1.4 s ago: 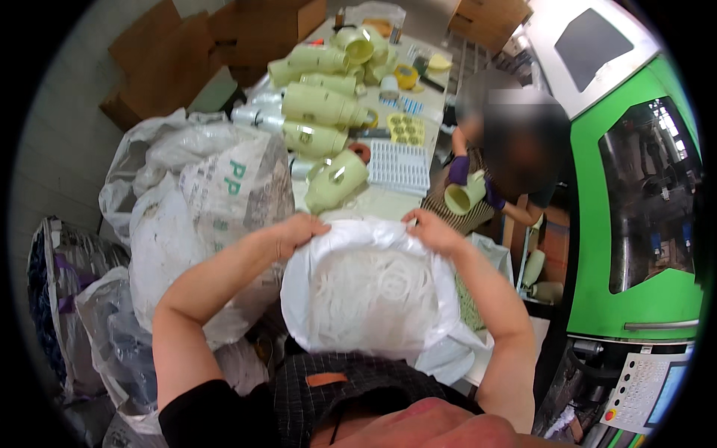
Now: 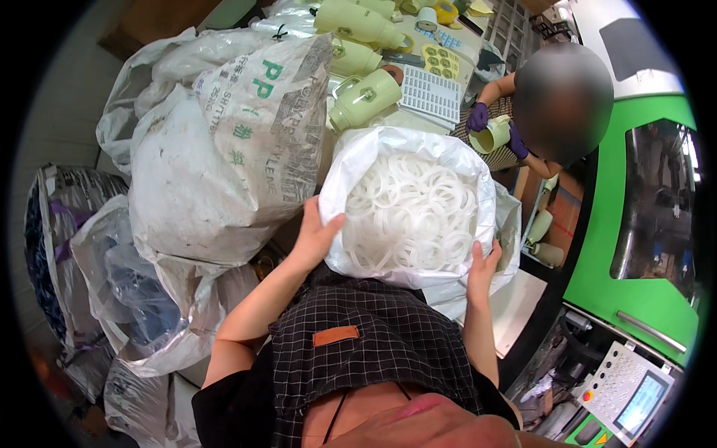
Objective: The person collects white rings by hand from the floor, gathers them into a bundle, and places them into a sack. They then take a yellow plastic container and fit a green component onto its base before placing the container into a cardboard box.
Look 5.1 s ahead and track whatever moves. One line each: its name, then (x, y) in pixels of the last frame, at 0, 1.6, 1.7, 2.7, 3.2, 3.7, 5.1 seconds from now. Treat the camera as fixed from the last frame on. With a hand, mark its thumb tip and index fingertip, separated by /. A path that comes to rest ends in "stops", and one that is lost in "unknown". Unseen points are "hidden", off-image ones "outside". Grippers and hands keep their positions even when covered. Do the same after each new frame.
white sack of white rings: (408, 208) (412, 187) (414, 185) (437, 108) (438, 103) (434, 105) (467, 111)
left hand: (333, 208)/(325, 196) (382, 90)/(378, 83) (397, 86)/(393, 79) (374, 74)/(367, 64) (362, 58)/(352, 53) (416, 38)/(402, 25) (307, 268)/(300, 258)
right hand: (477, 238)/(495, 234) (484, 211)/(486, 210) (486, 210)/(489, 208) (492, 132)/(488, 133) (490, 137)/(495, 135) (493, 139)/(501, 138) (392, 206)/(390, 211)

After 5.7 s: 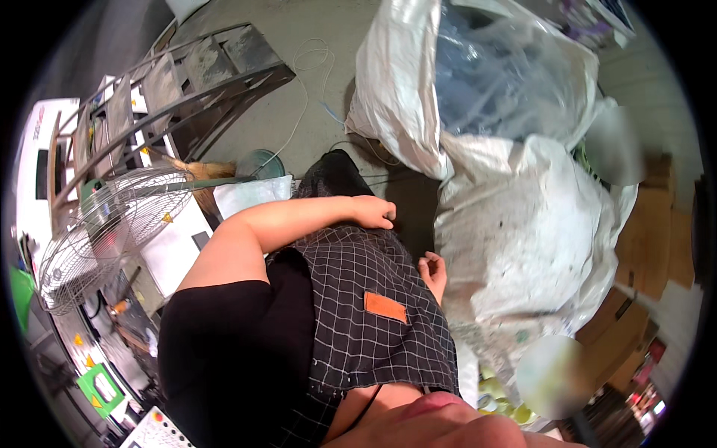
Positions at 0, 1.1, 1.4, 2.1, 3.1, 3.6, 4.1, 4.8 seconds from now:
white sack with clear liner and blue parts: (476, 84) (524, 404) outside outside (584, 410) stops
left hand: (388, 224)/(387, 216) (468, 302)/(464, 294) (529, 358)/(525, 356) unknown
right hand: (421, 260)/(426, 253) (541, 402)/(536, 400) outside (503, 438)/(493, 441) (647, 357)/(643, 357) (653, 363)/(648, 366) (656, 381)/(652, 383) (635, 394)/(632, 396)

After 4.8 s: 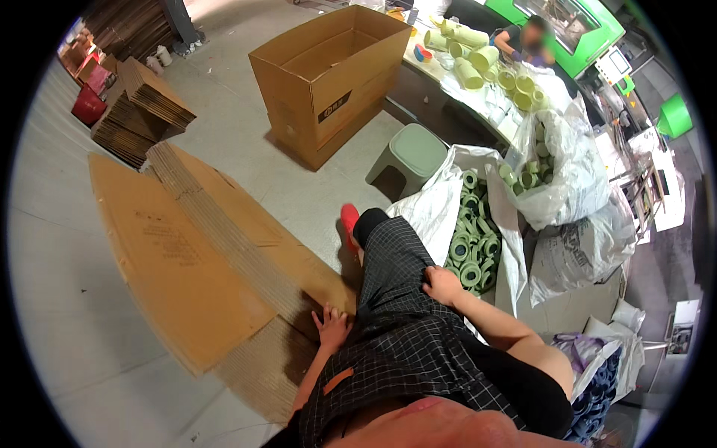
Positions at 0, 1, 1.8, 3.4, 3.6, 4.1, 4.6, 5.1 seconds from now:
yellow plastic jug: hidden hidden hidden hidden hidden hidden (565, 118) (550, 121)
clear bag of green caps: (551, 168) (551, 168) (551, 168) (574, 144) (560, 152) (547, 156) (541, 171) (533, 165)
left hand: (350, 324)/(344, 318) (233, 159)/(223, 165) (391, 51)/(391, 48) (613, 145)/(620, 140) (580, 138)/(589, 139) (569, 157)/(576, 158) (570, 131)/(574, 131) (547, 126)/(545, 126)
right hand: (424, 285)/(430, 278) (362, 135)/(362, 131) (463, 123)/(464, 128) (590, 189)/(588, 193) (583, 205)/(583, 212) (577, 208)/(587, 217) (562, 188)/(578, 186) (561, 186)/(577, 183)

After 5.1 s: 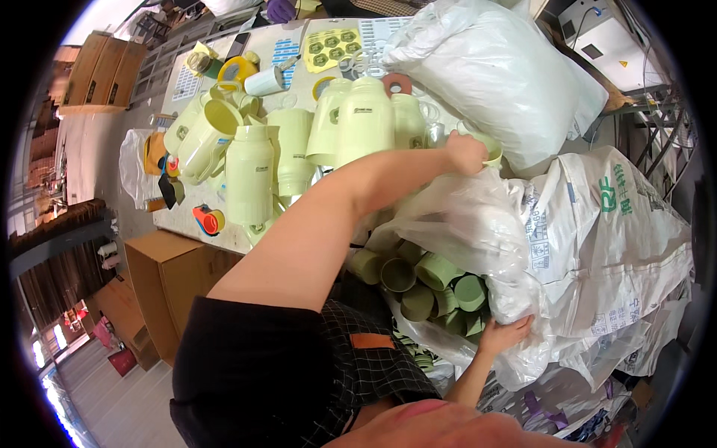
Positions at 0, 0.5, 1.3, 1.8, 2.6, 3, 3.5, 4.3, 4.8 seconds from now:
yellow plastic jug: (482, 148) (374, 191) (313, 340) (304, 370) (281, 338) (288, 335) (278, 336) (280, 299) (276, 292)
clear bag of green caps: (454, 269) (458, 288) stops
large open cardboard box: (174, 286) (174, 286) (174, 286) (174, 286) (195, 321) (200, 316) (187, 311) stops
green ribbed cup cap: hidden hidden (340, 295) (340, 295) (340, 295) (340, 295) (340, 295) (340, 295) (301, 314)
left hand: (477, 169)/(474, 163) (300, 182)/(310, 174) (259, 300)/(252, 290) (294, 305)/(291, 290) (204, 344)/(198, 338) (236, 328)/(224, 318) (206, 301)/(197, 297) (245, 303)/(252, 291) (243, 297)/(251, 289)
right hand: (497, 318)/(531, 312) (452, 323)/(496, 324) (332, 362)/(358, 360) (320, 395)/(351, 386) (301, 351)/(315, 330) (312, 349)/(325, 325) (296, 347)/(311, 329) (316, 325)/(329, 317) (304, 317)/(323, 316)

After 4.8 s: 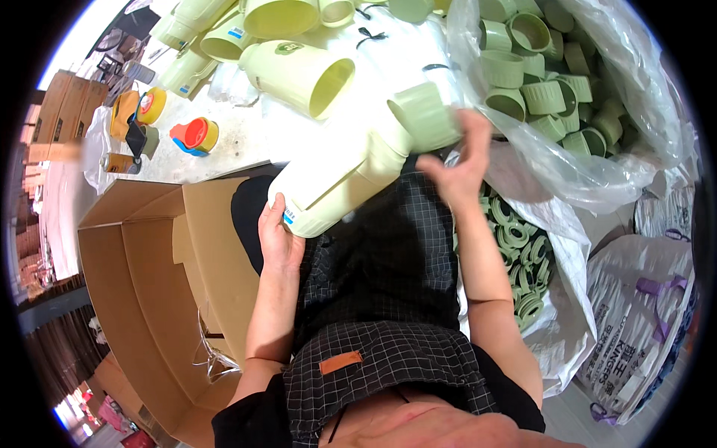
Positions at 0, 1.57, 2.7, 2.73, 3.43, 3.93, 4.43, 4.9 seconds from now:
yellow plastic jug: (339, 168) (334, 219) (359, 227) (366, 223) (366, 213) (358, 219) (356, 206) (356, 206)
green ribbed cup cap: (423, 115) hidden hidden hidden hidden (293, 228) (296, 232) (299, 236)
green ring-shaped jug base: hidden hidden (380, 183) (386, 180) (375, 168) (386, 174) (382, 160) (382, 160)
thin clear plastic sleeve: hidden hidden hidden hidden hidden (334, 110) (366, 114) (384, 120)
left hand: (278, 194)/(291, 179) (323, 212)/(321, 192) (330, 236)/(323, 206) (338, 242)/(325, 208) (329, 226)/(319, 188) (341, 115)/(342, 111) (349, 101)/(363, 111) (315, 122)/(316, 123)
right hand: (421, 146)/(460, 110) (469, 279)/(463, 288) (388, 211)/(389, 174) (388, 202)/(391, 169) (373, 187)/(373, 158) (387, 209)/(389, 166) (380, 128)/(387, 122) (442, 106)/(443, 105)

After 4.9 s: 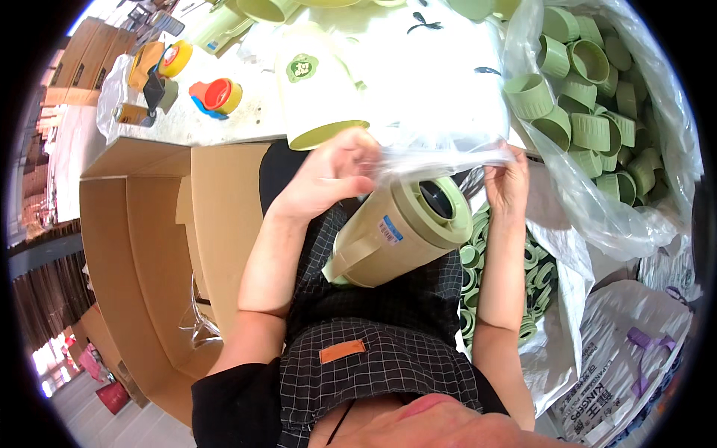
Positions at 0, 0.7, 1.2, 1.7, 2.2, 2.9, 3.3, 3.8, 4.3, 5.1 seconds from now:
yellow plastic jug: (390, 237) (195, 260) (244, 366) hidden hidden (212, 370) (212, 370) hidden hidden hidden
yellow plastic jug: (317, 84) (317, 84) (317, 84) (294, 107) (330, 252) (310, 126) (349, 166) (339, 164) (298, 181) (306, 213)
green ribbed cup cap: (333, 272) (241, 333) (258, 385) hidden hidden (212, 393) (212, 393) hidden hidden hidden
green ribbed cup cap: (529, 96) (529, 96) (529, 96) (529, 96) (529, 96) (530, 92) (435, 176) (445, 221) (337, 284) hidden
green ring-shaped jug base: (434, 207) (135, 218) hidden hidden hidden hidden hidden hidden hidden hidden
thin clear plastic sleeve: (439, 155) (194, 270) (232, 350) hidden hidden (199, 364) (199, 364) hidden hidden hidden
left hand: (365, 144)/(366, 146) (182, 303)/(162, 291) (252, 352)/(246, 344) (185, 252)/(156, 229) (267, 231)/(276, 233) (221, 165)/(234, 150) (255, 178)/(274, 172) (231, 225)/(259, 207) (282, 192)/(281, 172) (302, 240)/(286, 206)
right hand: (494, 142)/(496, 140) (298, 324)/(267, 275) (299, 201)/(302, 175) (322, 142)/(316, 122) (458, 136)/(513, 115) (524, 114)/(555, 87) (448, 224)/(461, 115) (460, 188)/(421, 180) (451, 259)/(457, 244) (446, 281)/(457, 281)

